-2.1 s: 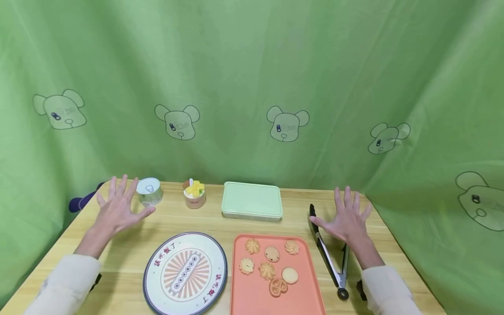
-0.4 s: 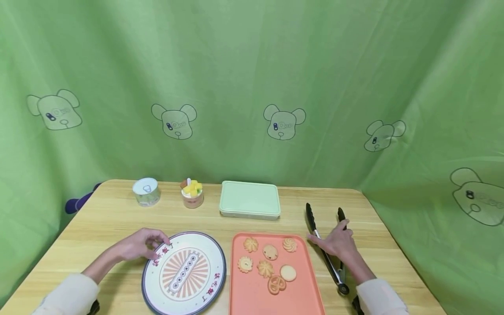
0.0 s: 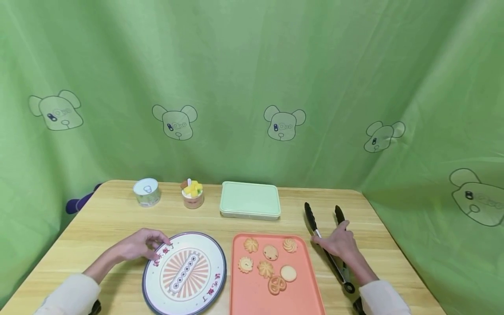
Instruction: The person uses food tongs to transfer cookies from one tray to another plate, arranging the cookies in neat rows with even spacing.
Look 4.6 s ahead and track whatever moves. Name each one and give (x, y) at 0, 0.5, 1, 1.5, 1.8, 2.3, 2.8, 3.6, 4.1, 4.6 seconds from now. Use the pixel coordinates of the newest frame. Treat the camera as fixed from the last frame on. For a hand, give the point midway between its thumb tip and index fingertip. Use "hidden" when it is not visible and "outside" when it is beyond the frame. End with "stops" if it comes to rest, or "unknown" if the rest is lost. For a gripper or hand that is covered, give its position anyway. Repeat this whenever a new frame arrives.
black and steel food tongs: (333, 250) (332, 241) (325, 236) (319, 243) (319, 247) (316, 250) (316, 250) (303, 239) (270, 230) (242, 231)
round chocolate chip cookie: (270, 253) (270, 253) (270, 253) (270, 253) (270, 253) (270, 253) (270, 253) (256, 241) (227, 236) (201, 239)
right hand: (341, 227) (337, 224) (328, 227) (319, 238) (318, 243) (315, 249) (314, 249) (302, 238) (272, 230) (245, 231)

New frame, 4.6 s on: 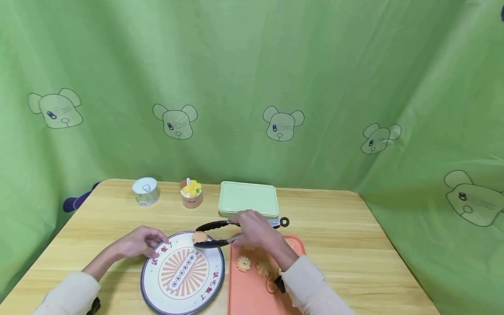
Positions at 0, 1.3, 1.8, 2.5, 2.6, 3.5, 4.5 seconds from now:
black and steel food tongs: (241, 230) (223, 238) (252, 237) (284, 254) (286, 255) (291, 258) (264, 241)
round chocolate chip cookie: (200, 238) (181, 250) stops
pale scalloped cookie: (243, 263) (243, 263) (243, 263) (243, 263) (243, 263) (245, 262) (218, 246)
right hand: (244, 230) (226, 239) (254, 238) (283, 252) (284, 254) (290, 258) (264, 241)

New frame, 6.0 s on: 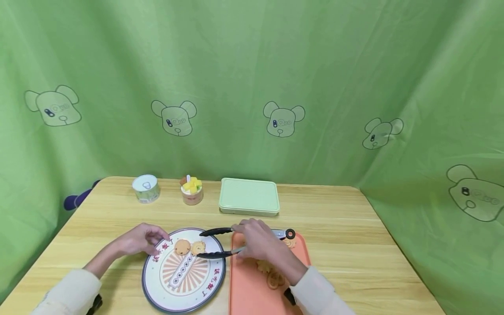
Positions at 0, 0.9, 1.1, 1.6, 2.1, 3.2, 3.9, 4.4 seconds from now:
black and steel food tongs: (246, 240) (288, 244) (292, 245) (294, 245) (294, 245) (268, 234) (234, 239) (216, 246)
golden swirl cookie: (250, 240) (250, 240) (250, 240) (250, 240) (250, 241) (223, 237) (189, 246) (172, 257)
right hand: (247, 240) (287, 243) (292, 243) (294, 243) (293, 243) (267, 234) (235, 239) (219, 248)

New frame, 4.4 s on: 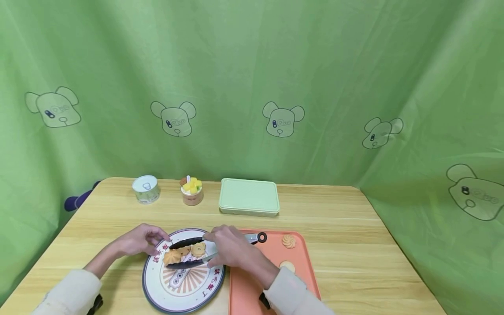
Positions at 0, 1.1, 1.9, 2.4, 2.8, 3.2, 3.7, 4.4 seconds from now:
black and steel food tongs: (216, 246) (230, 245) (280, 249) (300, 253) (310, 258) (311, 263) (311, 265) (306, 252)
golden star-ridged cookie: (265, 264) (265, 264) (265, 264) (265, 264) (265, 264) (265, 264) (265, 264) (259, 250)
right hand: (219, 248) (233, 246) (279, 247) (298, 252) (308, 256) (309, 262) (309, 262) (303, 251)

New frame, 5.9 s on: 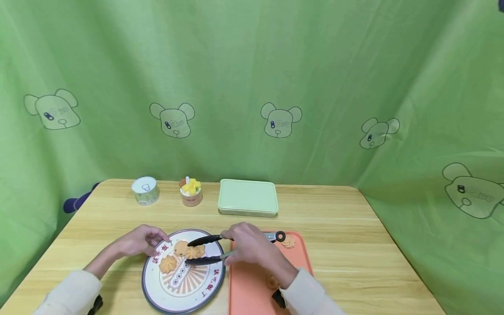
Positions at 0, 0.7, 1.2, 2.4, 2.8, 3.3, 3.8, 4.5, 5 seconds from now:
black and steel food tongs: (235, 244) (226, 250) (232, 250) (306, 247) (323, 249) (334, 251) (334, 252) (333, 249) (314, 240)
golden star-ridged cookie: (191, 253) (185, 262) stops
golden rosette cookie: (288, 242) (288, 242) (288, 242) (288, 242) (288, 242) (288, 242) (288, 242) (286, 237) (266, 230)
right hand: (236, 246) (228, 253) (234, 252) (305, 243) (318, 244) (330, 248) (330, 250) (329, 245) (311, 236)

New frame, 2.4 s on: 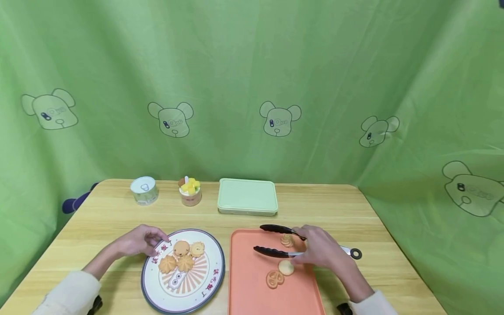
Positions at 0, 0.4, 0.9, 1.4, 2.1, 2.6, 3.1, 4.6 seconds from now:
black and steel food tongs: (306, 246) (322, 248) (334, 250) (334, 251) (332, 248) (313, 239) (283, 239) (251, 252)
golden rosette cookie: (287, 240) (287, 240) (287, 240) (287, 240) (286, 236) (265, 230) (236, 235) (203, 262)
right hand: (304, 242) (318, 243) (330, 247) (330, 250) (329, 244) (311, 236) (281, 237) (250, 255)

